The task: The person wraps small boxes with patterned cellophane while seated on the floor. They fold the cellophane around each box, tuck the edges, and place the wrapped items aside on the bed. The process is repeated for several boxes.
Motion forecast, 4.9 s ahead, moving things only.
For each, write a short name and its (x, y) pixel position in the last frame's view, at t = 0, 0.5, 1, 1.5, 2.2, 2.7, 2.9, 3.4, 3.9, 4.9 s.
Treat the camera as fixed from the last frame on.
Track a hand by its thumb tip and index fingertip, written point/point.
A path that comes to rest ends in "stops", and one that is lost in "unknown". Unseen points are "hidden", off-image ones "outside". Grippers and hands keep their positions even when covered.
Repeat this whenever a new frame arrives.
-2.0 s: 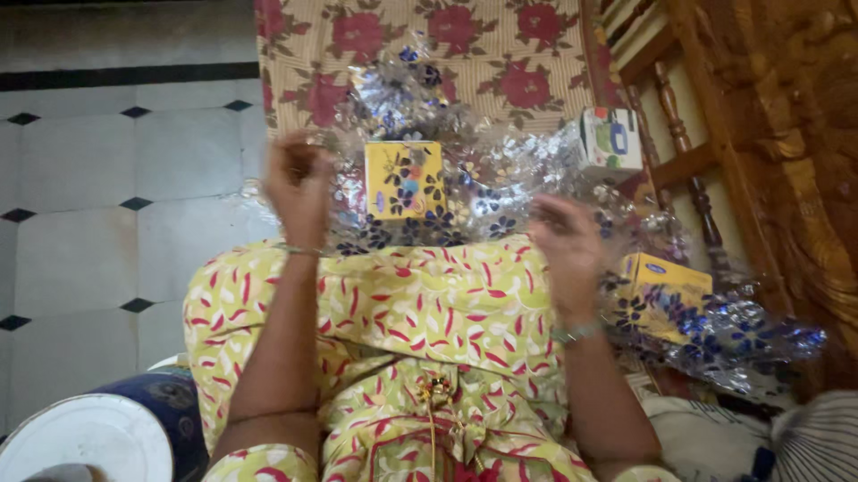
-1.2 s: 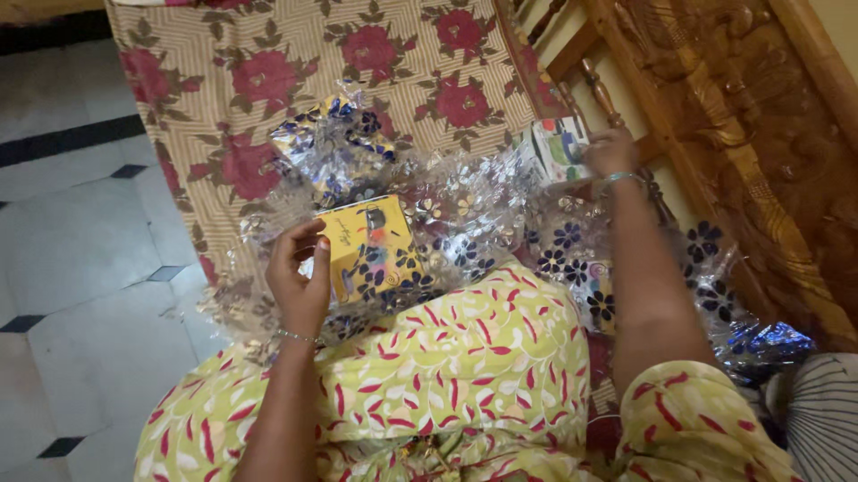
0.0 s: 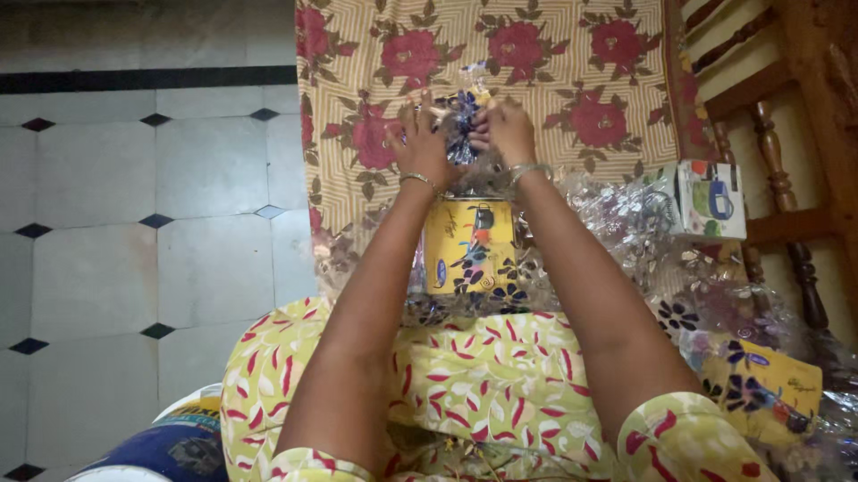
floral cellophane sheet: (516, 261) (516, 261) (516, 261) (516, 261) (516, 261) (516, 261) (516, 261) (516, 261) (503, 213) (537, 218)
yellow soup bowl box: (459, 127) (454, 122) (447, 124) (444, 122) (450, 124) (512, 114) (536, 92) (555, 102) stops
floral cellophane sheet: (463, 118) (441, 127) (447, 140) (453, 137) (479, 126) (521, 125) (542, 117) (563, 111) stops
black elastic band: hidden hidden hidden hidden (656, 130) (730, 198) (738, 211) (716, 219) stops
left hand: (463, 171)/(446, 128) (460, 177)/(442, 122) (436, 165)/(439, 157) (435, 156)/(442, 127) (469, 171)/(410, 120) (506, 147)/(447, 106) (531, 130)/(469, 88) (632, 180)/(635, 125) (658, 230)/(645, 233) (670, 192)/(705, 157)
right hand: (482, 102)/(481, 117) (452, 139)/(466, 114) (463, 131)/(469, 139) (467, 104)/(466, 125) (717, 88)/(687, 124) (695, 200)/(704, 191) (716, 219)/(726, 212) (761, 230)/(768, 218) (727, 231)/(735, 225) (732, 221)/(736, 213)

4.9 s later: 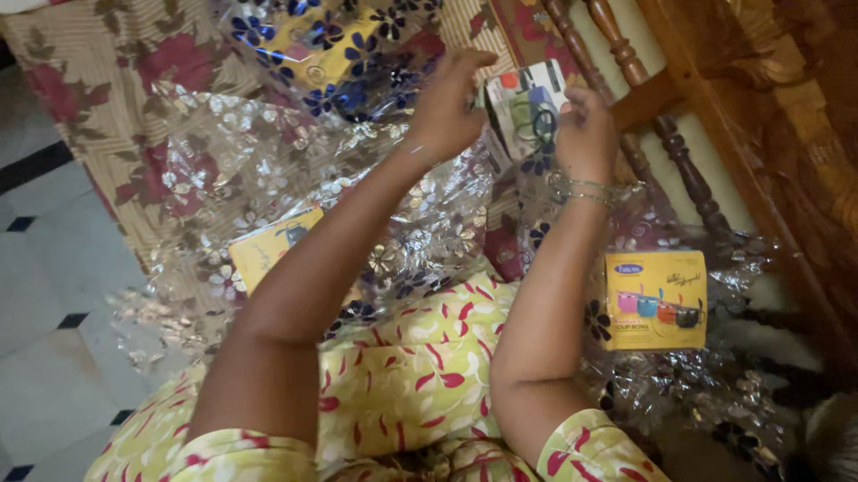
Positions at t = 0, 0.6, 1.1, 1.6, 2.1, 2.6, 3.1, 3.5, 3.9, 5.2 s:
yellow soup bowl box: (272, 252) (272, 252) (272, 252) (280, 266) (269, 295) (253, 305) (259, 292) (245, 242) (287, 229) (287, 235)
floral cellophane sheet: (322, 187) (322, 187) (283, 234) (263, 233) (254, 232) (247, 265) (245, 251) (307, 194) (333, 188) (259, 210)
yellow soup bowl box: (654, 300) (654, 300) (700, 356) (673, 347) stops
floral cellophane sheet: (664, 328) (664, 328) (667, 325) (618, 319) stops
left hand: (477, 109)/(491, 54) (79, 352)/(36, 360) (104, 324)/(119, 303) (144, 298)/(119, 299) (215, 277)/(204, 272) (163, 339)/(123, 321) (291, 328)/(151, 328) (283, 236)/(260, 219) (274, 224)/(281, 233) (282, 225)/(277, 225)
right hand: (568, 106)/(572, 93) (504, 132)/(524, 110) (571, 279)/(588, 265) (306, 251)/(298, 199) (261, 279)/(258, 266) (236, 274)/(224, 246) (241, 259)/(232, 255) (236, 276)/(218, 275) (423, 175)/(432, 155) (303, 303)/(257, 218)

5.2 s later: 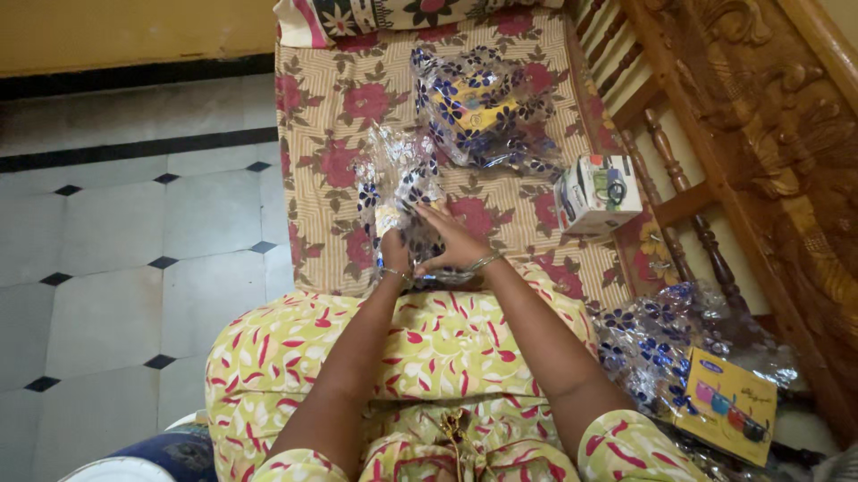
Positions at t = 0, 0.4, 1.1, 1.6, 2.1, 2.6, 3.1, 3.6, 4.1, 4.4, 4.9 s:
yellow soup bowl box: (416, 234) (414, 225) (397, 232) (413, 220) (413, 219) (372, 232) (377, 237) (379, 221) (385, 222) (387, 219) (381, 224)
floral cellophane sheet: (409, 208) (405, 198) (401, 218) (416, 220) (421, 222) (381, 234) (382, 236) (383, 235) (400, 239) (398, 238) (385, 241)
left hand: (410, 230)/(406, 229) (425, 233)/(419, 224) (404, 270)/(347, 218) (425, 244)/(384, 196) (407, 234)/(397, 218) (367, 239)/(369, 231) (370, 238)/(379, 239) (389, 246)/(387, 233) (402, 250)/(410, 215) (413, 243)/(405, 191) (389, 227)/(404, 228)
right hand: (420, 275)/(415, 205) (420, 253)/(426, 213) (412, 240)/(413, 212) (409, 230)/(413, 212) (408, 234)/(408, 211) (462, 191)/(448, 210) (425, 201)/(416, 197) (413, 172)/(403, 183) (417, 218)/(414, 207) (413, 229)/(415, 212) (395, 228)/(400, 209)

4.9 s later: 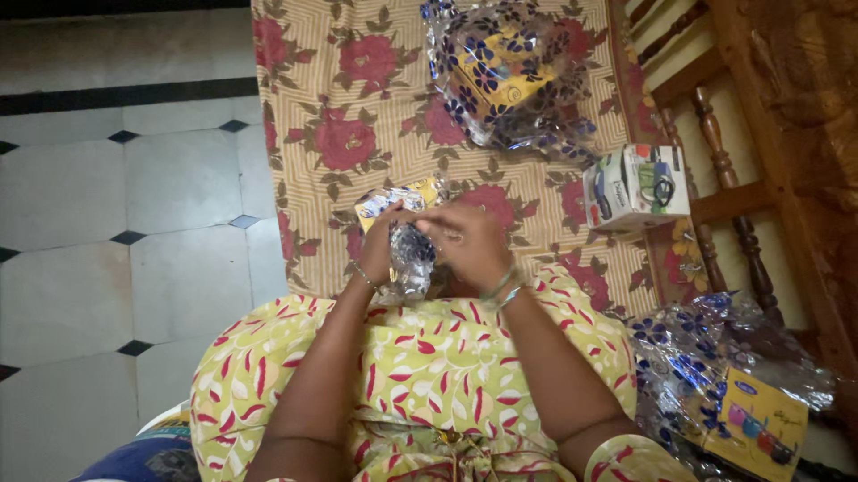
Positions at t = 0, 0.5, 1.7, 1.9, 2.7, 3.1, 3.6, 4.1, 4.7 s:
yellow soup bowl box: (399, 217) (401, 223) (396, 224) (407, 225) (405, 227) (413, 231) (421, 228) (420, 223) (406, 221)
floral cellophane sheet: (408, 241) (407, 231) (419, 231) (422, 229) (423, 224) (416, 218) (401, 227) (420, 223) (403, 228)
left hand: (409, 221)/(425, 222) (423, 240)/(406, 216) (443, 233)/(423, 206) (428, 267)/(390, 177) (440, 267)/(400, 184) (428, 250)/(415, 200) (424, 236)/(415, 196) (426, 233)/(420, 199) (430, 237)/(431, 200)
right hand: (424, 234)/(428, 209) (412, 279)/(434, 191) (415, 221)/(421, 185) (406, 234)/(434, 185) (406, 233)/(419, 197) (402, 215)/(416, 183) (382, 236)/(389, 190) (364, 259)/(370, 222) (438, 205)/(439, 186)

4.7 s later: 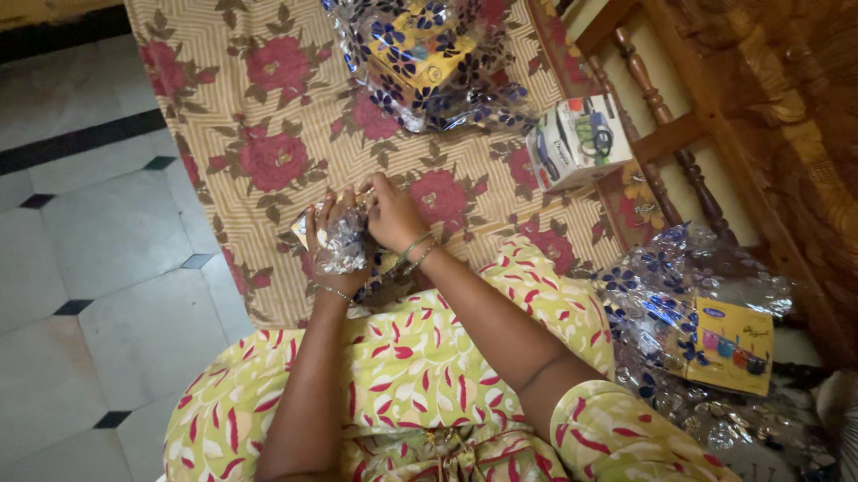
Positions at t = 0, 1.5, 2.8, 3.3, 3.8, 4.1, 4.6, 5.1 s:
yellow soup bowl box: (343, 230) (360, 230) (355, 237) (357, 227) (355, 256) (360, 256) (335, 238) (333, 231)
floral cellophane sheet: (342, 238) (364, 233) (349, 250) (343, 231) (369, 262) (352, 249) (350, 251) (346, 228)
black elastic band: (603, 141) (618, 162) (512, 259) (477, 231) (382, 233) (369, 243) (368, 241) hidden
left hand: (372, 240)/(362, 204) (362, 226)/(368, 201) (304, 253)/(317, 234) (307, 225)/(314, 227) (382, 255)/(375, 243) (365, 232)/(354, 228) (335, 221)/(338, 223) (352, 221)/(324, 206)
right hand: (373, 206)/(368, 187) (622, 145)/(626, 145) (522, 223)/(528, 207) (466, 208)/(470, 198) (389, 252)/(379, 206) (378, 263)/(363, 217) (379, 254)/(359, 201) (350, 240)/(333, 214)

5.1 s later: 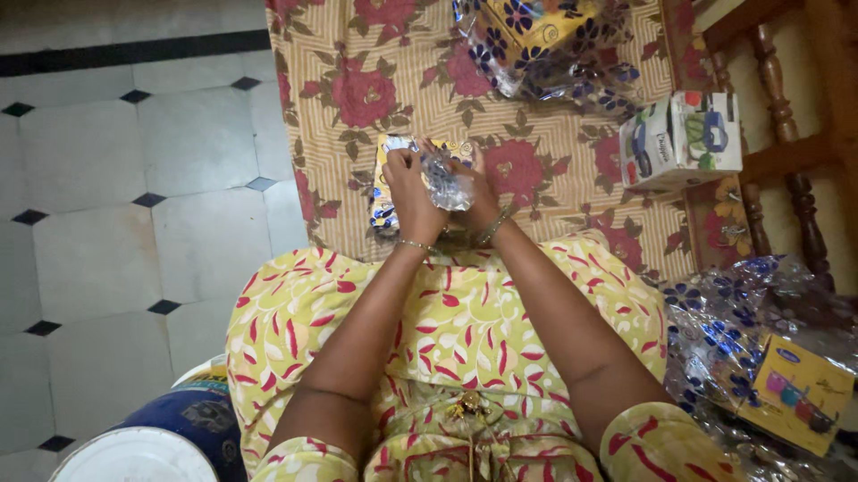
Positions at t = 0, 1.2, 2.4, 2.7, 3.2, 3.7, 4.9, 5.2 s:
floral cellophane sheet: (437, 185) (434, 189) (406, 175) (399, 173) (411, 185) (403, 194) (410, 195) (412, 193)
black elastic band: hidden hidden hidden (433, 177) (429, 186) (421, 191) (425, 190) (432, 179)
left hand: (449, 178)/(426, 157) (455, 165)/(438, 159) (457, 199)/(450, 193) (428, 184)/(421, 176) (376, 178)/(373, 174) (372, 186)/(372, 188) (374, 198)/(381, 188) (383, 217)/(392, 188)
right hand: (433, 198)/(425, 169) (438, 171)/(439, 155) (416, 198)/(424, 174) (424, 187)/(423, 179) (418, 199)/(422, 174) (418, 205)/(421, 181) (421, 200)/(420, 173) (424, 190)/(424, 163)

